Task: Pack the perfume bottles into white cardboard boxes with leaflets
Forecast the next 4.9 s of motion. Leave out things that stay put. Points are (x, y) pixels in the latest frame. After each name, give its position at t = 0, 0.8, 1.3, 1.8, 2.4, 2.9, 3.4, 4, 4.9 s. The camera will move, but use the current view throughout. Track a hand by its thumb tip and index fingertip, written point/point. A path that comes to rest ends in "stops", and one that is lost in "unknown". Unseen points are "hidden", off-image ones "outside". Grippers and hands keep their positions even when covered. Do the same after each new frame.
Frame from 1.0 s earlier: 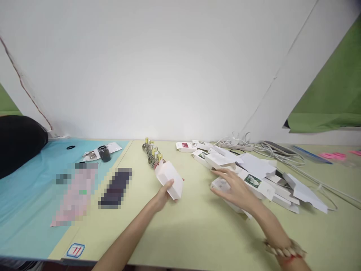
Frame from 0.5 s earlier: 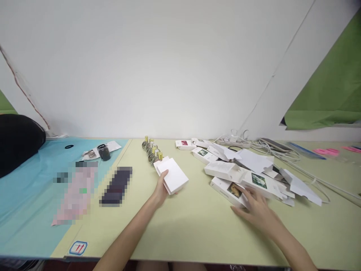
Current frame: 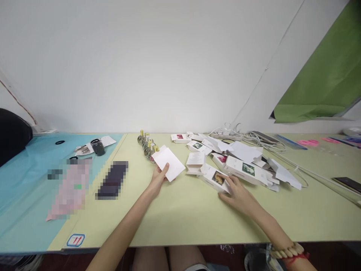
white cardboard insert: (169, 163) (158, 164) (149, 170) (166, 172) (174, 171) (173, 164) (187, 152) (184, 156) (190, 156)
white perfume box with yellow picture: (217, 179) (175, 168) (187, 167) (182, 161) (167, 153) (161, 155) (174, 177) (174, 173) (176, 172)
left hand: (169, 164)/(168, 162) (146, 156)/(160, 154) (147, 153)/(154, 165) (154, 156)/(165, 162) (166, 162)/(168, 164) (160, 161)/(160, 154) (175, 170)/(169, 161) (176, 171)/(168, 158) (177, 177)/(170, 161)
right hand: (221, 193)/(219, 177) (177, 166)/(177, 149) (192, 156)/(175, 161) (185, 158)/(191, 150) (185, 160)/(177, 160) (175, 165)/(177, 160) (192, 155)/(205, 145) (189, 158)/(194, 150) (196, 157)/(197, 147)

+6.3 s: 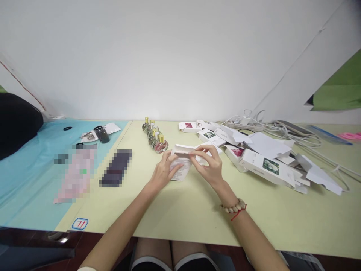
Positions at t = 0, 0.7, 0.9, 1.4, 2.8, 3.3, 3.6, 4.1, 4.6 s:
white perfume box with yellow picture: (180, 166) (172, 161) (158, 167) (128, 159) hidden (140, 156) (142, 158) (146, 160) hidden
pinkish round perfume bottle: (161, 145) (161, 145) (161, 145) (160, 146) (171, 141) stops
yellowish round perfume bottle with gold top: hidden hidden hidden (152, 138) (152, 138) (151, 139) (151, 140) (155, 152) (177, 159)
left hand: (180, 167)/(179, 157) (165, 153)/(167, 158) (156, 148)/(165, 155) (136, 146)/(134, 151) unknown
right hand: (193, 157)/(191, 153) (189, 161)/(189, 150) (186, 160)/(183, 154) (159, 154)/(168, 138) (154, 155)/(146, 152) (153, 148)/(153, 134) (151, 146)/(156, 132) (154, 157)/(155, 148) (175, 161)/(180, 146)

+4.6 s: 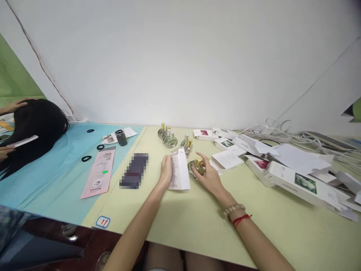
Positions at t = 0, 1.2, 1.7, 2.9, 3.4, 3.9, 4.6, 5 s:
white perfume box with yellow picture: hidden (187, 170) (196, 184) (192, 169) stops
yellowish round perfume bottle with gold top: (197, 167) (217, 159) (210, 160) (193, 164) hidden hidden hidden hidden
right hand: (194, 169)/(198, 154) (217, 159)/(234, 148) (209, 166)/(220, 153) (204, 165)/(201, 159) (202, 166)/(198, 162) (204, 165)/(200, 160) (200, 166)/(202, 155) (202, 166)/(198, 160)

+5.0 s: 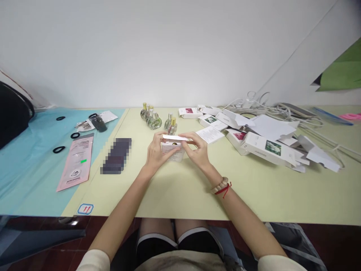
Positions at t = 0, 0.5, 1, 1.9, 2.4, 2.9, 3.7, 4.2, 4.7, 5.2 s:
white perfume box with yellow picture: (174, 148) (175, 147) (175, 147) (175, 147) (175, 147) (174, 147) (174, 147) (175, 146) (159, 134) (141, 131)
left hand: (178, 148)/(167, 139) (176, 149)/(171, 143) (176, 148)/(173, 143) (179, 149)/(173, 142) (178, 148)/(174, 141) (179, 147)/(174, 142) (177, 147)/(174, 142) (185, 154)/(174, 138) (160, 140)/(155, 132) (142, 135)/(131, 126)
right hand: (183, 142)/(179, 136) (183, 141)/(180, 137) (183, 141)/(179, 138) (182, 141)/(179, 138) (183, 141)/(179, 139) (183, 140)/(178, 139) (181, 142)/(177, 140) (184, 141)/(179, 141) (188, 137)/(184, 135) (196, 143)/(208, 130)

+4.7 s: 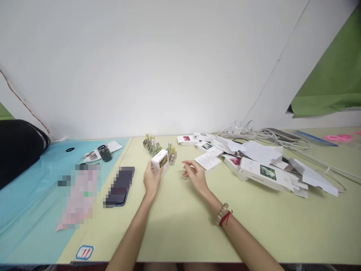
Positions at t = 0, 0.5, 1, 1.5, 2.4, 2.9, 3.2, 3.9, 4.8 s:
white perfume box with yellow picture: (160, 163) (143, 160) stops
white perfume box with printed text: (208, 161) (206, 160) (193, 168) (194, 170) (199, 160) stops
white cardboard insert with notch: hidden hidden hidden (230, 158) (174, 172) (183, 185) (184, 187) (183, 186) (169, 178)
left hand: (162, 168)/(157, 161) (145, 164)/(135, 156) (180, 182)/(184, 174) (189, 189)/(190, 186) (168, 166)/(169, 165) (172, 170)/(177, 174) (174, 171)/(179, 173) (179, 173)/(178, 167) (166, 167)/(167, 166)
right hand: (186, 165)/(183, 163) (195, 169)/(204, 157) (187, 171)/(190, 164) (222, 158)/(220, 155) (173, 189)/(168, 182) (176, 180)/(175, 168) (182, 171)/(177, 167) (185, 169)/(182, 163) (193, 170)/(195, 159)

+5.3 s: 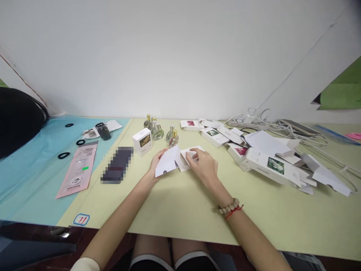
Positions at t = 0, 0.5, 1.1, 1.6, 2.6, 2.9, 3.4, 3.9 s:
white perfume box with printed text: (191, 157) (188, 163) (184, 184) (187, 178) (182, 175) (184, 177) (180, 174) (180, 172)
white cardboard insert with notch: (168, 161) (167, 161) (172, 168) (193, 142) (200, 141) (199, 138) (192, 142) (193, 142)
left hand: (167, 152)/(168, 150) (166, 152)/(167, 148) (173, 157)/(175, 152) (186, 175)/(184, 164) (183, 169)/(179, 161) (186, 166)/(186, 160) (184, 161)/(176, 152) (185, 164)/(176, 148)
right hand: (188, 155)/(191, 152) (186, 159)/(188, 152) (179, 169)/(175, 158) (190, 151)/(193, 146) (206, 145)/(200, 144) (198, 146)/(198, 140) (193, 151)/(196, 142) (195, 151)/(195, 144)

